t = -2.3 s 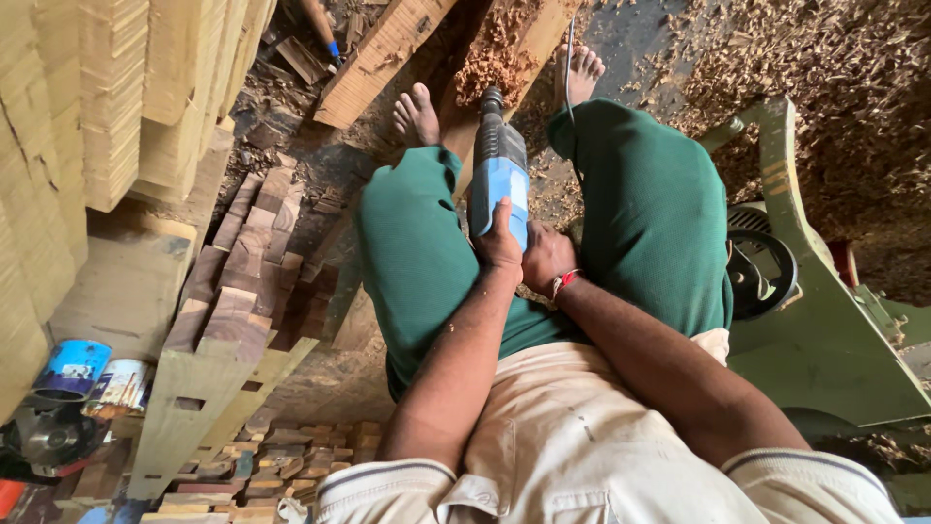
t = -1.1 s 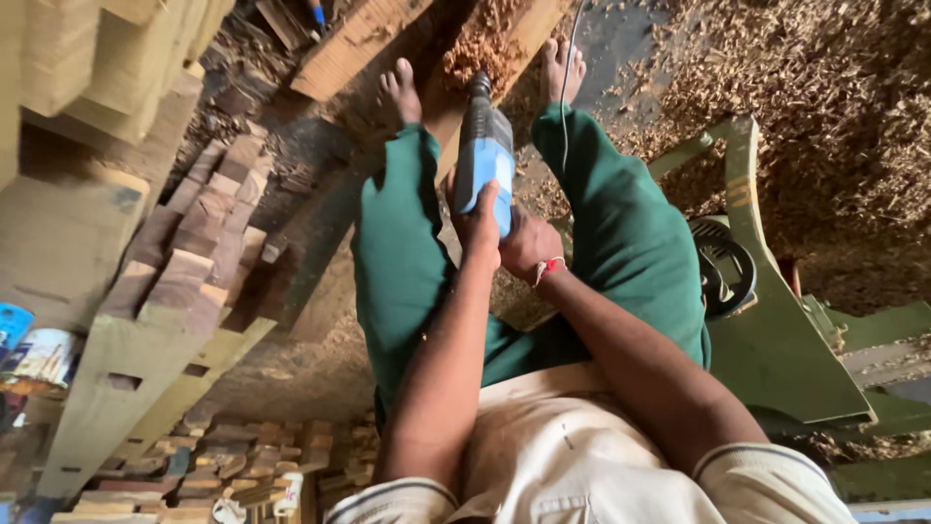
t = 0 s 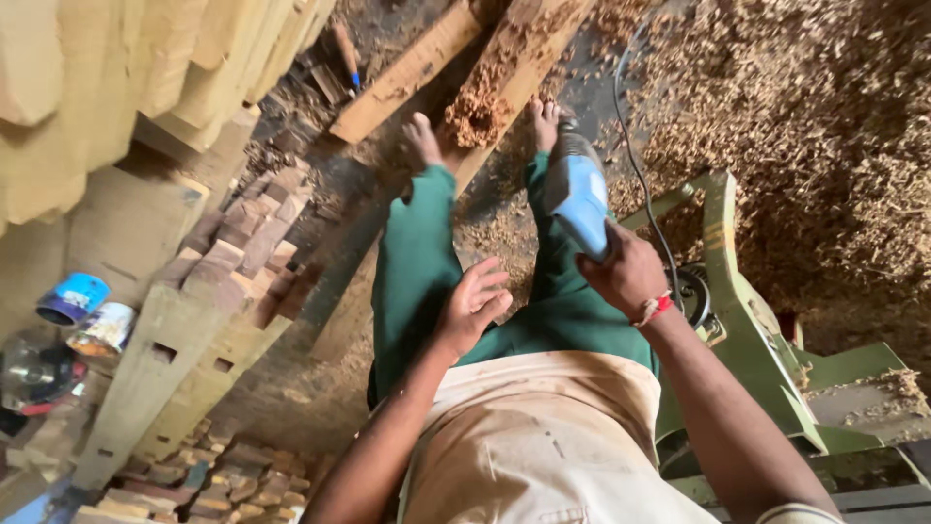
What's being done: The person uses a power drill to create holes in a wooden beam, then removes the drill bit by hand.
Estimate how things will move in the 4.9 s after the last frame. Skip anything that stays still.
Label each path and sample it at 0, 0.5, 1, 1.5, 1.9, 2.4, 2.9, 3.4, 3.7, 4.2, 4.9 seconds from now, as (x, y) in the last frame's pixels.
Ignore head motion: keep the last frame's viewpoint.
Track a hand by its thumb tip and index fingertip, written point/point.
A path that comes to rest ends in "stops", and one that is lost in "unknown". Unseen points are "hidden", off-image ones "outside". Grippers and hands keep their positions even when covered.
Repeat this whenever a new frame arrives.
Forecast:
blue and grey corded power drill: (576, 178) (624, 170) (536, 274) (525, 299) (522, 318) (536, 307) (499, 212) (490, 201) (496, 201) (482, 188) (472, 174)
left hand: (505, 298)/(493, 261) (531, 274)/(532, 250) (469, 160)/(500, 172) (485, 186)/(477, 200) (439, 169)/(454, 175) (449, 164)/(454, 171) (493, 205)/(463, 201) (499, 231)/(475, 210) (510, 230)/(475, 206) (486, 209)/(464, 191) (482, 203)/(462, 196)
right hand: (578, 256)/(597, 227) (629, 264)/(649, 214) (592, 398)/(603, 325) (609, 414)/(582, 340) (601, 451)/(596, 374) (601, 452)/(606, 373) (531, 294)/(527, 244) (519, 272)/(517, 234) (520, 280)/(524, 237) (490, 270)/(497, 234) (470, 249)/(493, 237)

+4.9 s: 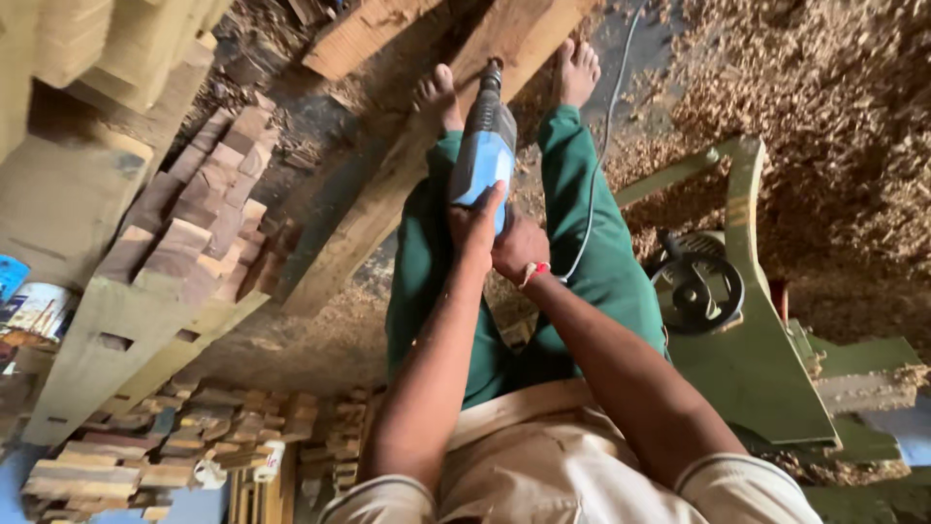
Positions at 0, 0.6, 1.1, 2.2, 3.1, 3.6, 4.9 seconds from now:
left hand: (498, 185)/(471, 172) (485, 180)/(454, 176) (482, 181)/(444, 188) (476, 180)/(448, 181) (475, 181)/(451, 180) (471, 182)/(448, 183) (487, 177)/(453, 174)

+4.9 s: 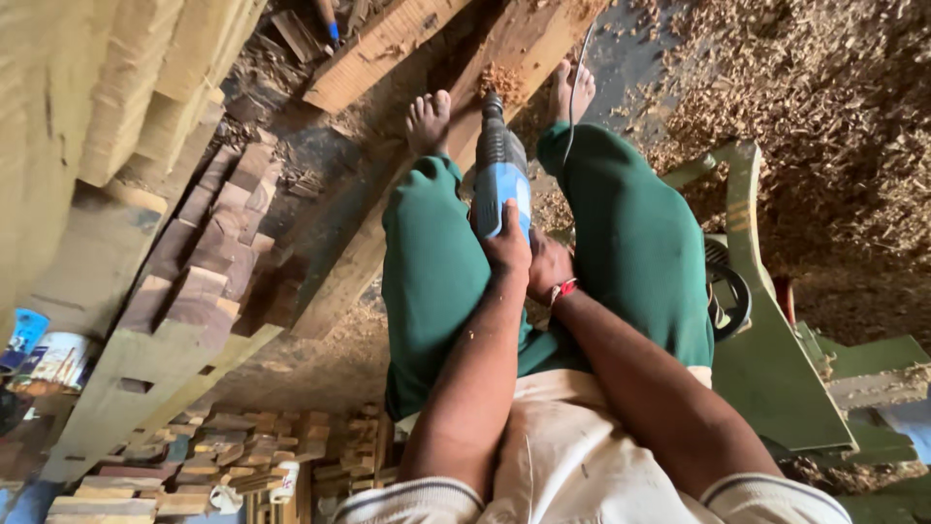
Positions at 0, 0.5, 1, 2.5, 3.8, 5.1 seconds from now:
left hand: (512, 197)/(477, 194) (505, 199)/(478, 197) (499, 203)/(478, 203) (499, 201)/(473, 214) (492, 211)/(481, 223) (498, 206)/(473, 198)

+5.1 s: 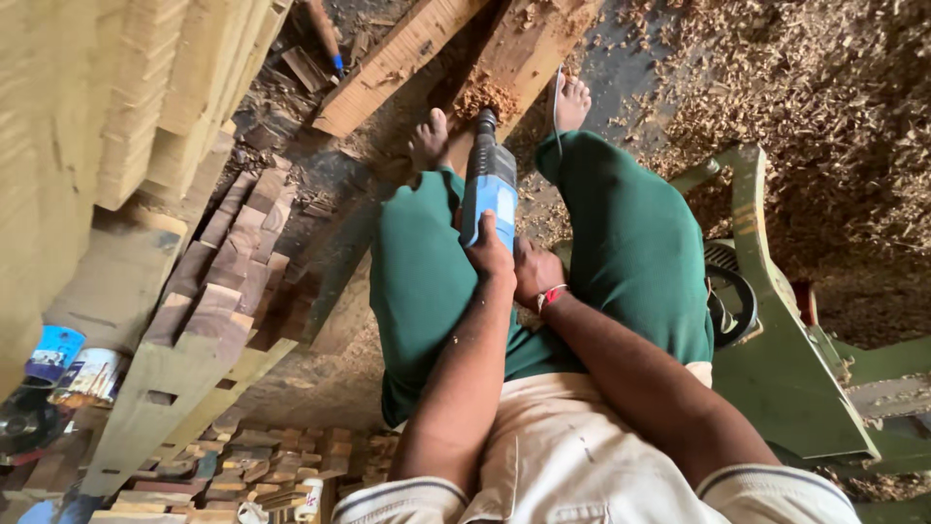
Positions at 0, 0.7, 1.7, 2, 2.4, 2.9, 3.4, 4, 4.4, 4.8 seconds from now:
blue and grey corded power drill: (490, 182) (487, 176) (483, 184) (480, 172) (482, 160) (483, 181) stops
left hand: (488, 209)/(465, 203) (484, 208)/(461, 206) (472, 214)/(456, 212) (477, 205)/(449, 198) (484, 196)/(456, 189) (480, 212)/(471, 223) (478, 215)/(463, 236) (473, 212)/(462, 230) stops
right hand: (502, 266)/(516, 248) (507, 258)/(517, 245) (500, 264)/(515, 248) (500, 255)/(514, 240) (496, 243)/(511, 229) (501, 259)/(514, 246) stops

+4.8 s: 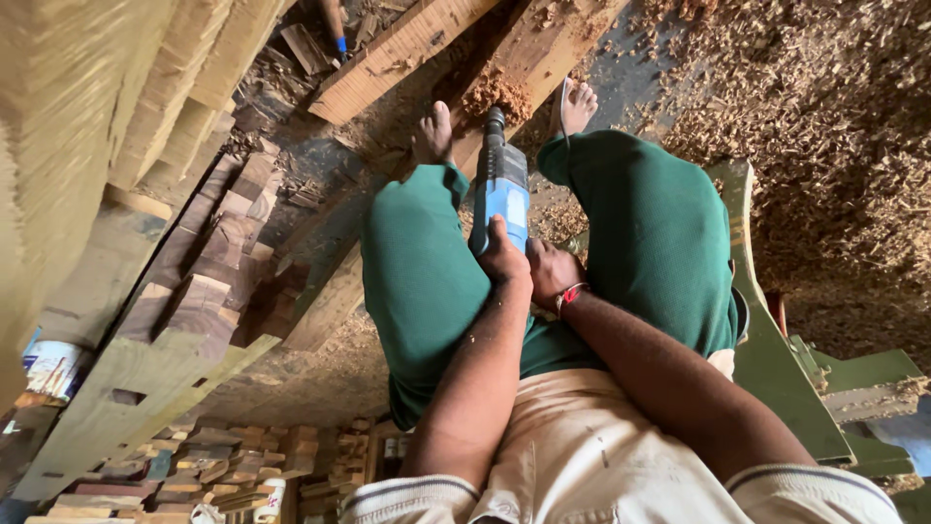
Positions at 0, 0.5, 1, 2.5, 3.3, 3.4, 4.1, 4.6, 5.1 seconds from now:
blue and grey corded power drill: (502, 185) (502, 178) (507, 168) (708, 304) (699, 357) (696, 359) (693, 363) (689, 367) (710, 372)
left hand: (495, 214)/(480, 230) (497, 200)/(477, 203) (504, 191)/(482, 182) (562, 199)/(543, 168) (538, 117)/(558, 121) (522, 117)/(529, 118) (529, 158)/(523, 150) (527, 140)/(534, 144) (534, 145)/(548, 126)
right hand: (520, 269)/(532, 251) (515, 260)/(529, 243) (515, 249)/(532, 231) (748, 333)/(694, 252) (722, 399)/(686, 291) (723, 401)/(684, 296) (710, 399)/(677, 300) (716, 406)/(676, 305) (762, 384)/(662, 329)

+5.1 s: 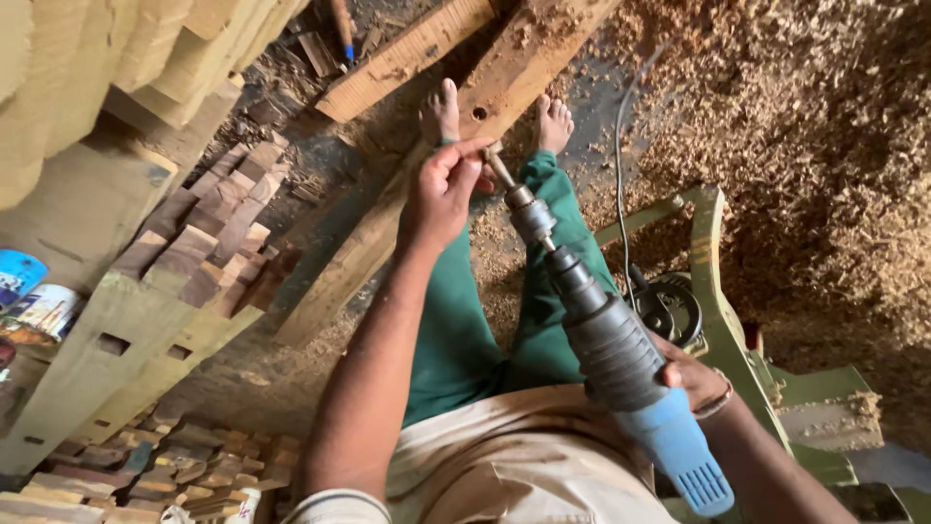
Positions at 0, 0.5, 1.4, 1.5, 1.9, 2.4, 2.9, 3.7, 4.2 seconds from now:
blue and grey corded power drill: (626, 367) (627, 368) (612, 360) (604, 344) (504, 206) (479, 206) (443, 193) (463, 170) (458, 181)
left hand: (477, 156)/(491, 141) (464, 150)/(452, 139) (467, 135)/(468, 139) (436, 128)/(436, 126) (530, 258)/(483, 231) (478, 247)/(453, 226) (409, 220)/(407, 211) (475, 207)/(438, 176) (465, 201)/(441, 218)
right hand: (671, 380)/(599, 332) (677, 378)/(603, 330) (637, 384)/(623, 309) (621, 364)/(611, 299) (495, 207)/(510, 190) (463, 200)/(487, 185) (433, 220)/(463, 199) (454, 257)/(480, 232) (450, 254)/(469, 238)

